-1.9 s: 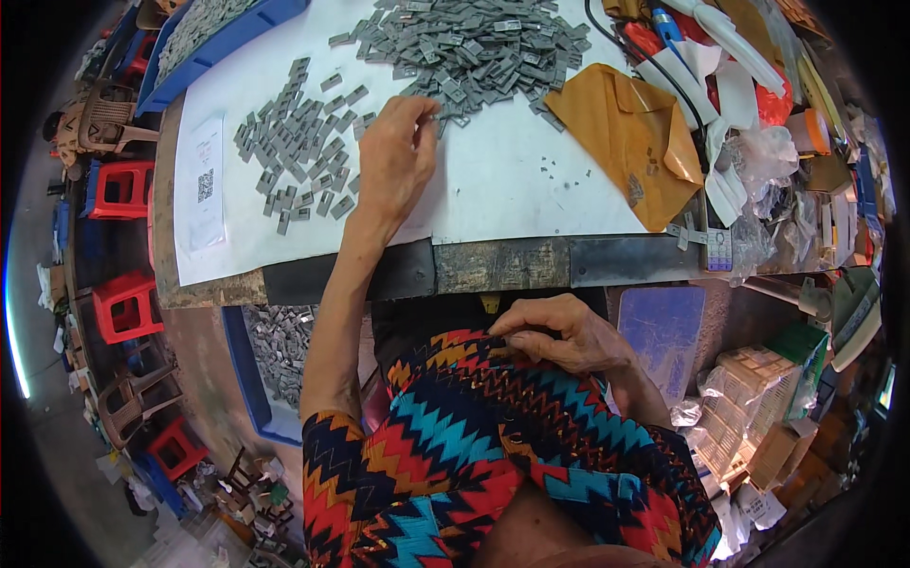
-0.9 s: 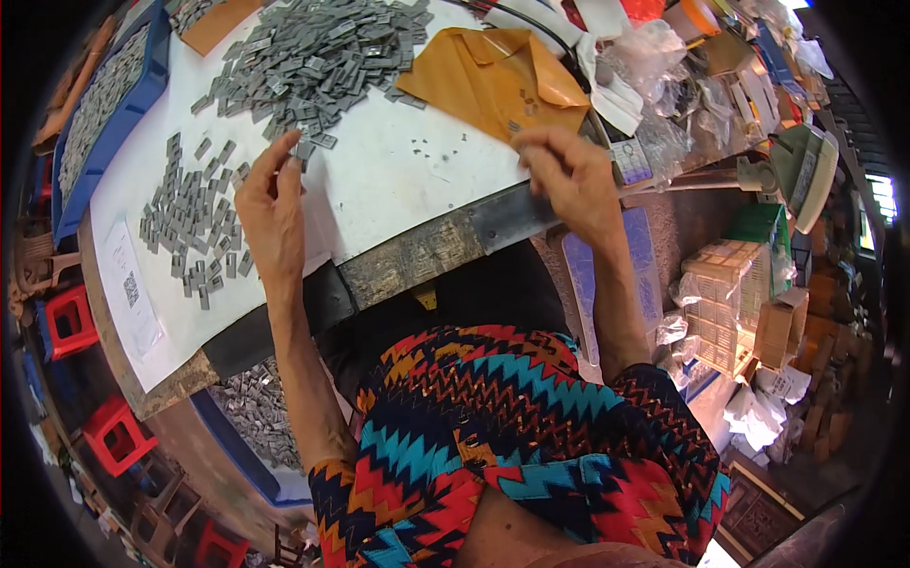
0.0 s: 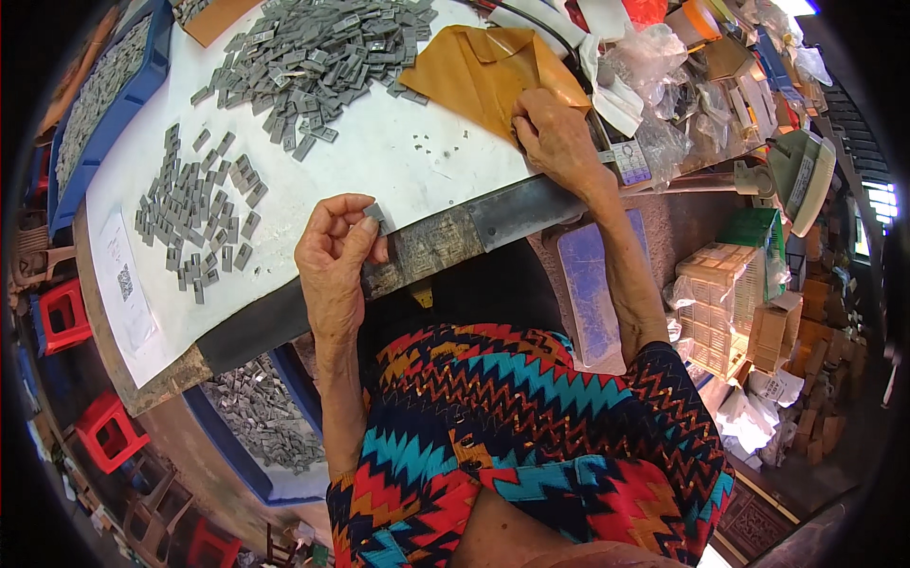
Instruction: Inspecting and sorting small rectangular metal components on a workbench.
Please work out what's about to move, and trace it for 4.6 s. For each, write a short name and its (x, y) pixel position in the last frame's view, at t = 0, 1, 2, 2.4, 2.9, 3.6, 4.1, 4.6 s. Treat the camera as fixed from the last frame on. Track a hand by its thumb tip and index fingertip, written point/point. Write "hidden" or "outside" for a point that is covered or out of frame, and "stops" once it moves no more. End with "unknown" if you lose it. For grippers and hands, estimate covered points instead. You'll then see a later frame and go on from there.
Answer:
small gray rectangular component: (374, 216) (378, 221) (382, 216) (379, 215) (378, 208) (383, 220) (392, 229) (383, 229)
tiny shiny metal insert: hidden hidden hidden hidden (418, 189) (392, 214) (395, 222) (386, 221)
left hand: (370, 221)/(369, 201) (373, 223)/(370, 203) (377, 218)/(377, 199) (374, 215)/(377, 199) (371, 213)/(370, 204) (382, 231)/(377, 215) (386, 238)/(386, 221) (379, 233)/(379, 217)
right hand: (520, 121)/(525, 113) (525, 110)/(525, 103) (515, 110)/(517, 102) (514, 102)/(509, 98) (424, 192)/(420, 187) (401, 216)/(393, 203) (405, 225)/(398, 214) (399, 225)/(395, 222)

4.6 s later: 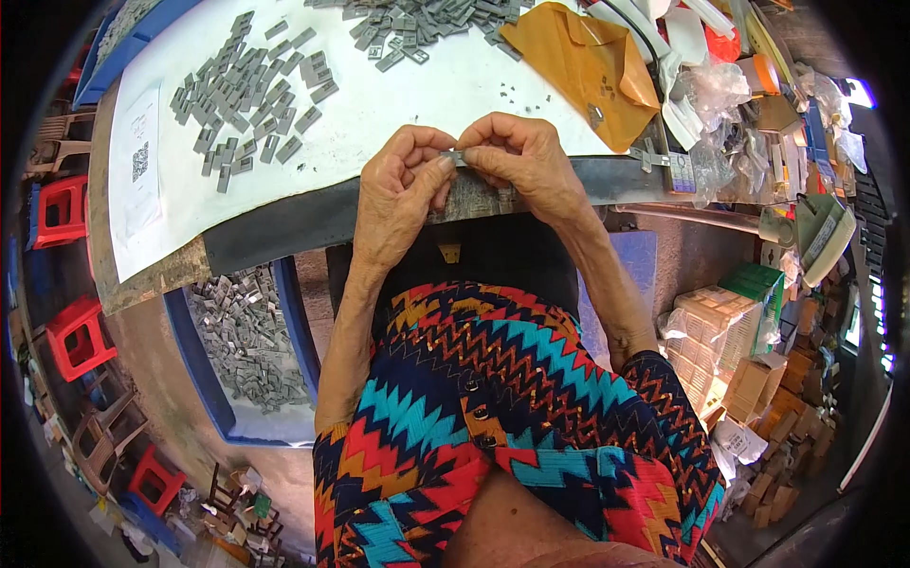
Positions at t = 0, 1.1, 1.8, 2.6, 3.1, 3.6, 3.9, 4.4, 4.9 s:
small gray rectangular component: (452, 158) (454, 137) (468, 138) (464, 145) (453, 144) (432, 140) (428, 140) (428, 141) (419, 144)
tiny shiny metal insert: (456, 152) hidden hidden hidden hidden (433, 138) (430, 137) (428, 139) (419, 142)
left hand: (450, 159)/(452, 145) (448, 151)/(443, 132) (464, 155)/(460, 134) (464, 156)/(456, 141) (448, 160)/(445, 145) (431, 153)/(417, 143) (428, 153)/(415, 143) (422, 157)/(417, 140) (414, 156)/(406, 142)
right hand: (469, 159)/(464, 156) (464, 129)/(456, 128) (483, 136)/(477, 135) (474, 139)/(471, 139) (464, 139)/(461, 141) (449, 131)/(430, 128) (445, 134)/(430, 129) (442, 136)/(430, 134) (432, 137)/(423, 139)

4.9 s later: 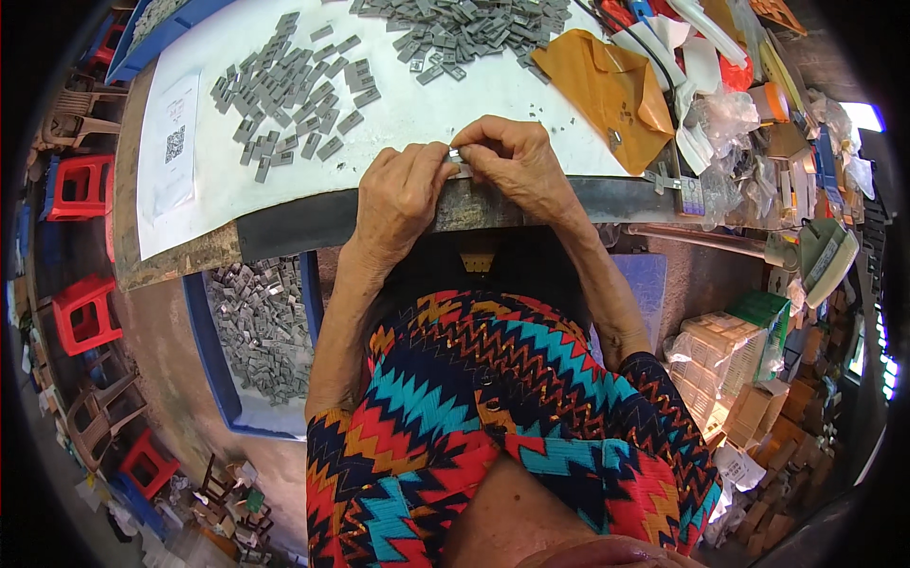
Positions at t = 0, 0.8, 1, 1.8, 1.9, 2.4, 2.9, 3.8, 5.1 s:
small gray rectangular component: (455, 155) (377, 129) (367, 126) hidden hidden hidden hidden hidden hidden
small gray rectangular component: (429, 74) (429, 74) (429, 74) (429, 74) (429, 74) (438, 81) (442, 88) (436, 101) (435, 102)
tiny shiny metal insert: (455, 153) (379, 127) (369, 124) hidden hidden hidden hidden hidden hidden
left hand: (449, 166)/(443, 152) (377, 137)/(368, 129) (365, 136)/(357, 128) (376, 118)/(372, 111) (398, 102)/(395, 93) (422, 89)/(418, 82) (425, 96)/(420, 92) (419, 108)/(415, 104) (419, 109)/(411, 104)
right hand: (467, 150)/(458, 151) (479, 138)/(465, 132) (494, 143)/(479, 136) (558, 153)/(545, 143) (566, 155)/(553, 145) (634, 134)/(625, 127) (633, 108)/(631, 104) (615, 107)/(618, 102) (602, 105)/(604, 104)

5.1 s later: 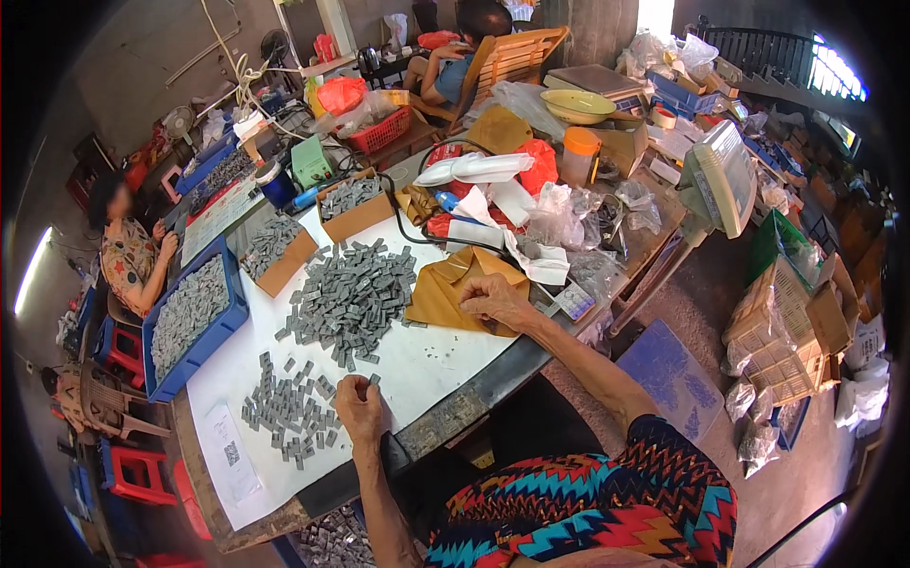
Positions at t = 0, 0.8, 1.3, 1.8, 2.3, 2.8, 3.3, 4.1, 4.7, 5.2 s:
small gray rectangular component: (374, 381) (373, 381) (386, 380) (403, 397) (406, 401) (415, 407) stops
left hand: (371, 388)/(364, 387) (372, 387)/(366, 380) (390, 388)/(384, 380) (407, 405)/(401, 386) (408, 407)/(408, 393) (408, 409)/(414, 399) (412, 414)/(415, 406) stops
right hand: (464, 309)/(466, 307) (449, 324)/(449, 320) (430, 363)/(425, 356) (419, 391)/(414, 385) (420, 394)/(415, 388) (427, 402)/(421, 397) (422, 385)/(415, 383) (421, 379)/(414, 378) (424, 402)/(416, 400) (427, 406)/(424, 404)

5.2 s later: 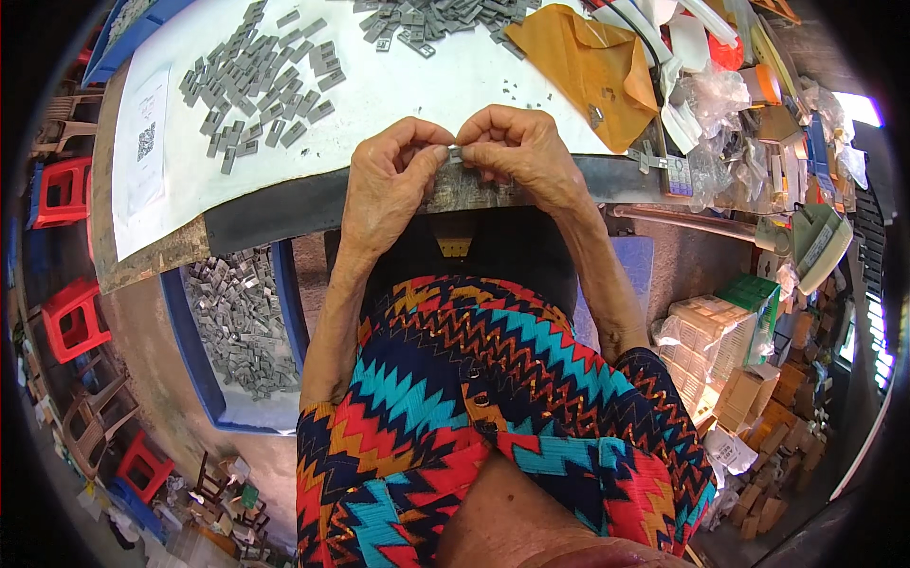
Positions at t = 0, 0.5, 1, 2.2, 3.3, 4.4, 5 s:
small gray rectangular component: (454, 153) (455, 154) (449, 144) (339, 120) hidden hidden hidden
small gray rectangular component: (422, 48) (422, 48) (422, 48) (422, 48) (422, 48) (418, 71) (424, 70)
tiny shiny metal insert: (455, 149) (457, 149) (455, 141) (340, 118) hidden hidden hidden
left hand: (444, 152)/(449, 144) (449, 153)/(453, 142) (448, 157)/(446, 138) (339, 130)/(328, 122) (351, 87)/(350, 76) (401, 71)/(400, 55) (404, 63)/(401, 58)
right hand: (469, 153)/(464, 146) (466, 155)/(461, 149) (465, 137)/(461, 137) (476, 119)/(463, 113) (572, 134)/(558, 126) (583, 143)/(570, 134) (624, 99)/(617, 91)

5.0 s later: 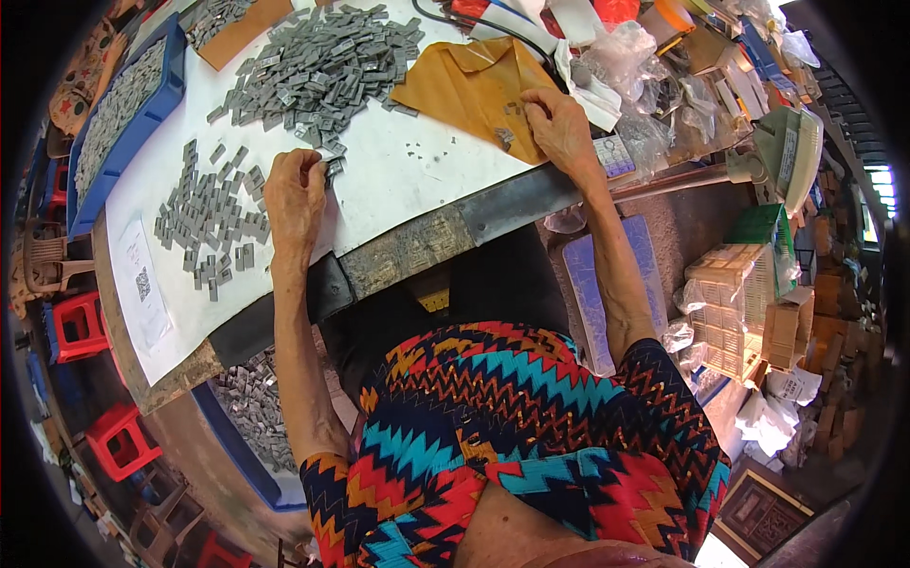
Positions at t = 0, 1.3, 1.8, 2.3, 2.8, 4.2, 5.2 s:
small gray rectangular component: (336, 165) (335, 187) stops
left hand: (319, 164)/(316, 159) (316, 183)/(315, 184) (319, 170)/(318, 172) (311, 171)/(312, 177) stops
right hand: (530, 106)/(523, 100) (509, 114)/(513, 108) (514, 107)/(512, 94) (515, 108)/(517, 101) (511, 106)/(512, 108) (509, 109)/(508, 103) (505, 113)/(500, 104)

